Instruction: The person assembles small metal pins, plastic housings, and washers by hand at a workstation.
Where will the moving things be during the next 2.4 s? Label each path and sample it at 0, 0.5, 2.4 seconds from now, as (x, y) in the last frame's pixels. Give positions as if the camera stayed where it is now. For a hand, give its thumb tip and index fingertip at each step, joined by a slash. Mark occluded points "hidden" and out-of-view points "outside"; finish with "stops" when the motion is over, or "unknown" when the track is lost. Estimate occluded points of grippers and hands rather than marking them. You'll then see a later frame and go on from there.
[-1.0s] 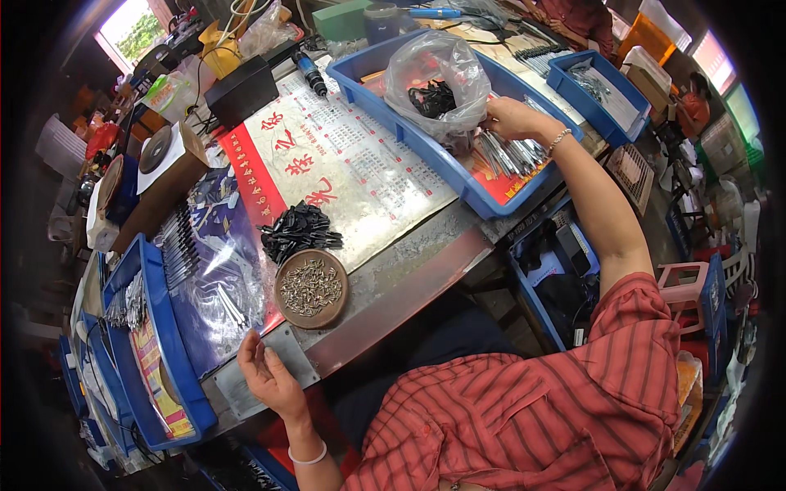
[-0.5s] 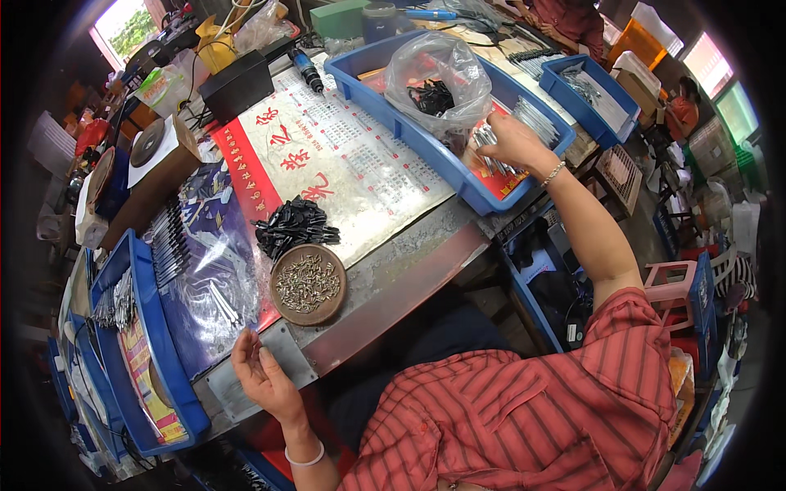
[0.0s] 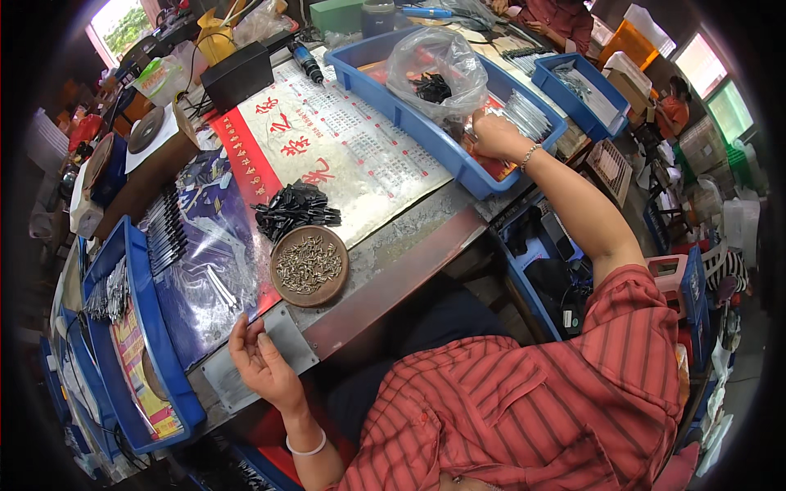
left hand: (260, 339)/(242, 320) (264, 337)/(255, 322) (267, 334)/(266, 321)
right hand: (478, 149)/(483, 128) (471, 156)/(483, 134) (486, 176)/(489, 163)

